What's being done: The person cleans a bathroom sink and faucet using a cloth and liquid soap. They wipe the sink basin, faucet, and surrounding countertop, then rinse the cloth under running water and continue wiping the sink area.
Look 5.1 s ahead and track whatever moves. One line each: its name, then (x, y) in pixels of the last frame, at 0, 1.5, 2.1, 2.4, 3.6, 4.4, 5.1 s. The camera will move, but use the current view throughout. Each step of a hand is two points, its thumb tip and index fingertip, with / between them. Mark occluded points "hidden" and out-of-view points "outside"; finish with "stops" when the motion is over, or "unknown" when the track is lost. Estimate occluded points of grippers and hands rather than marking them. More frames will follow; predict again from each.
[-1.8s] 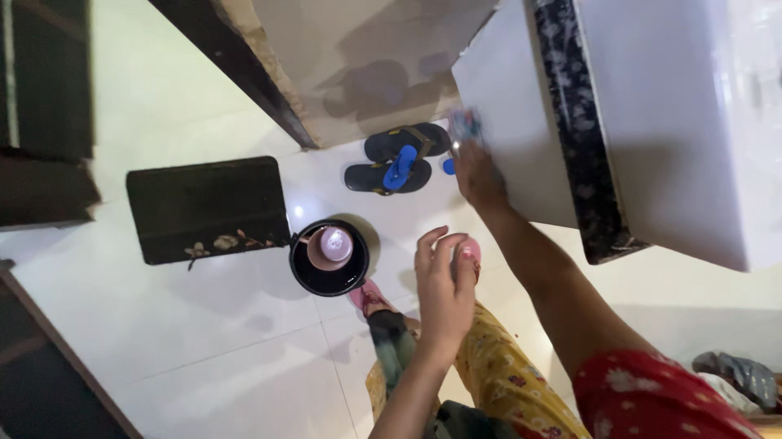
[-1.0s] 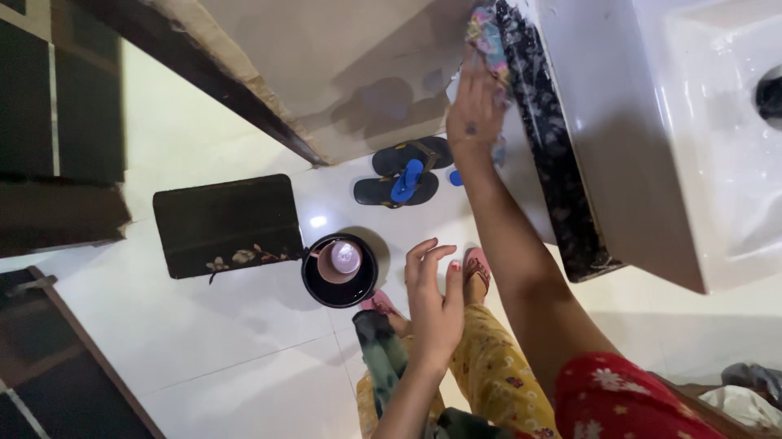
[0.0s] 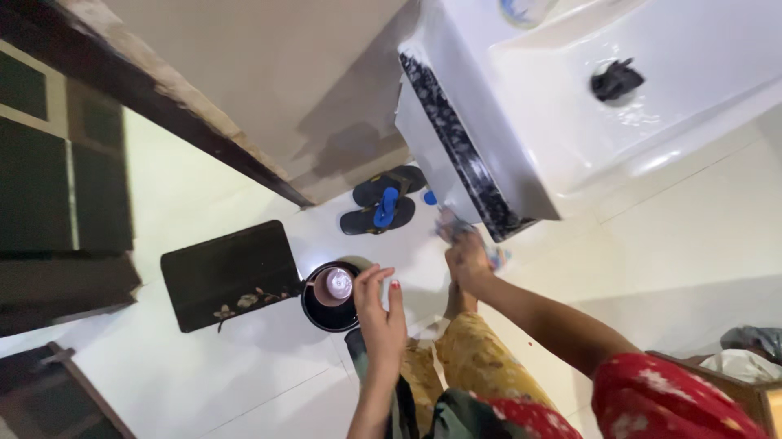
multicolored patterned cloth: (462, 232) (518, 225) (569, 194) (649, 157) (701, 128) (768, 17) outside
left hand: (395, 282)/(392, 270) (466, 184)/(459, 173) (519, 153)/(491, 137) (523, 152)/(498, 136) (620, 136)/(597, 110) (753, 75)/(724, 62) (733, 81)/(710, 74)
right hand: (455, 254)/(455, 252) (535, 232)/(535, 216) (606, 180)/(591, 174) (691, 129)/(673, 122) (751, 102)/(710, 107) outside outside

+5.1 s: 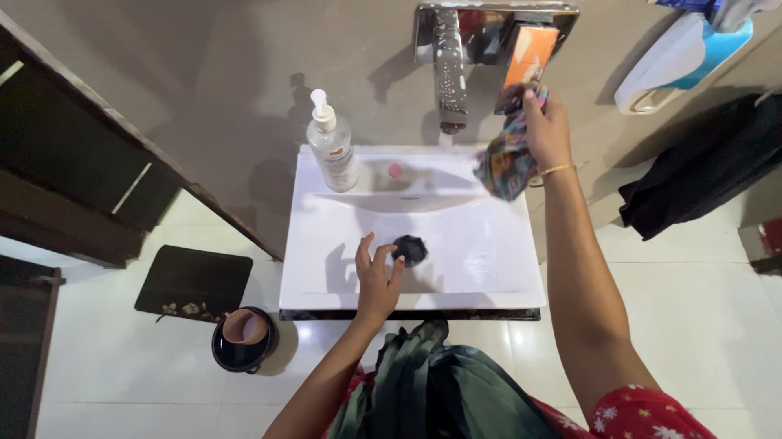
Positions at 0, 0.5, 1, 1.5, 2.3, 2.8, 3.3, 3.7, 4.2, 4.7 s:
multicolored patterned cloth: (507, 161) (421, 260) (414, 220) (423, 236) (398, 205) (409, 212) (407, 228) stops
chrome faucet lever handle: (527, 68) (485, 84) stops
left hand: (401, 260)/(395, 250) (404, 211)/(417, 202) (420, 197)/(423, 194) (418, 205)/(422, 206) (392, 190)/(403, 186) (401, 204)/(408, 201) (393, 197)/(403, 196) (412, 181)/(429, 183) (411, 186)/(430, 184) (410, 246)/(410, 225)
right hand: (530, 97)/(524, 100) (423, 203)/(422, 213) (420, 204)/(422, 194) (422, 189)/(415, 179) (388, 216)/(391, 202) (416, 209)/(424, 195) (413, 200)/(396, 202) (423, 180)/(406, 173) (420, 200)/(402, 200) (399, 193)/(408, 206)

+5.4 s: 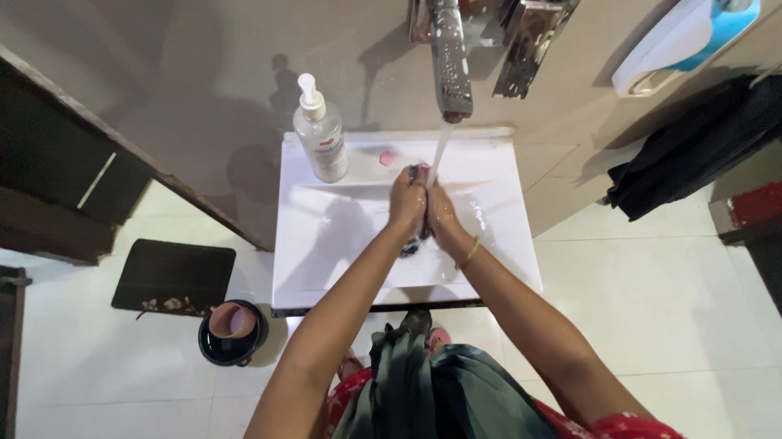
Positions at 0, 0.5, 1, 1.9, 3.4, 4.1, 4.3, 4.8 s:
multicolored patterned cloth: (422, 201) (428, 186) (432, 199) (411, 204) (413, 236) (413, 202) (396, 192) (404, 199)
left hand: (424, 165)/(428, 170) (415, 193)/(404, 189) (412, 185)/(410, 189) (374, 174)/(369, 159) (435, 238)/(430, 233) (403, 210)/(395, 183) (408, 205)/(418, 193) (409, 194)/(423, 185)
right hand: (429, 171)/(411, 182) (441, 158)/(438, 166) (446, 146)/(447, 149) (426, 215)/(423, 200) (421, 216)/(409, 195) (412, 218)/(404, 194) (423, 186)/(429, 174) (420, 202)/(420, 179)

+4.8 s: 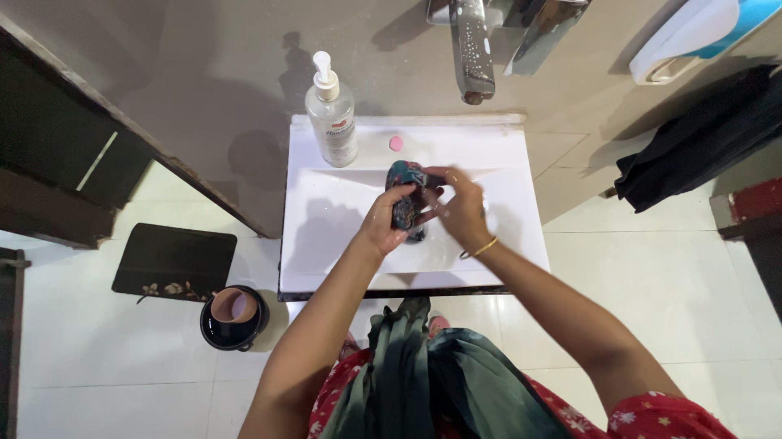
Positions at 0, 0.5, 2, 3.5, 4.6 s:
multicolored patterned cloth: (407, 191) (402, 238) (404, 223) (542, 245) (591, 262)
left hand: (411, 187)/(425, 178) (432, 244)/(424, 236) (419, 203)/(419, 199) (540, 242)/(547, 237) (559, 248)/(563, 238)
right hand: (423, 195)/(423, 171) (416, 219)/(403, 199) (409, 234)/(415, 222) (607, 271)/(619, 255) (620, 279)/(633, 267)

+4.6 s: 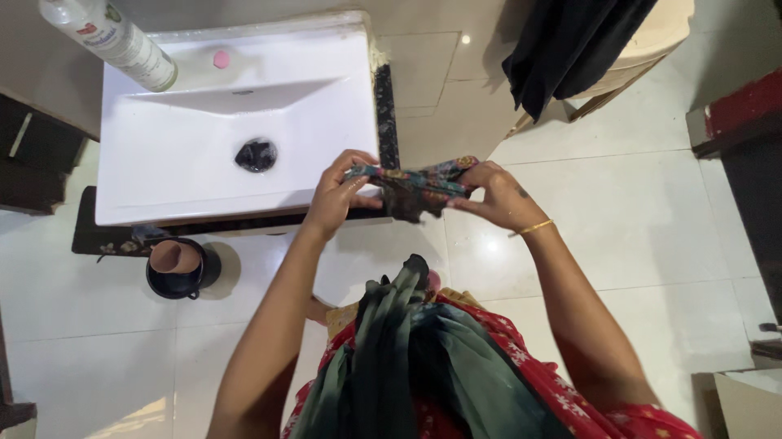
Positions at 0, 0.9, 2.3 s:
multicolored patterned cloth: (413, 188) (377, 196) (314, 226)
left hand: (368, 174)/(374, 164) (341, 217)/(320, 178) (277, 232)/(273, 215)
right hand: (454, 204)/(466, 190) (362, 207)/(372, 190) (324, 187)/(314, 169)

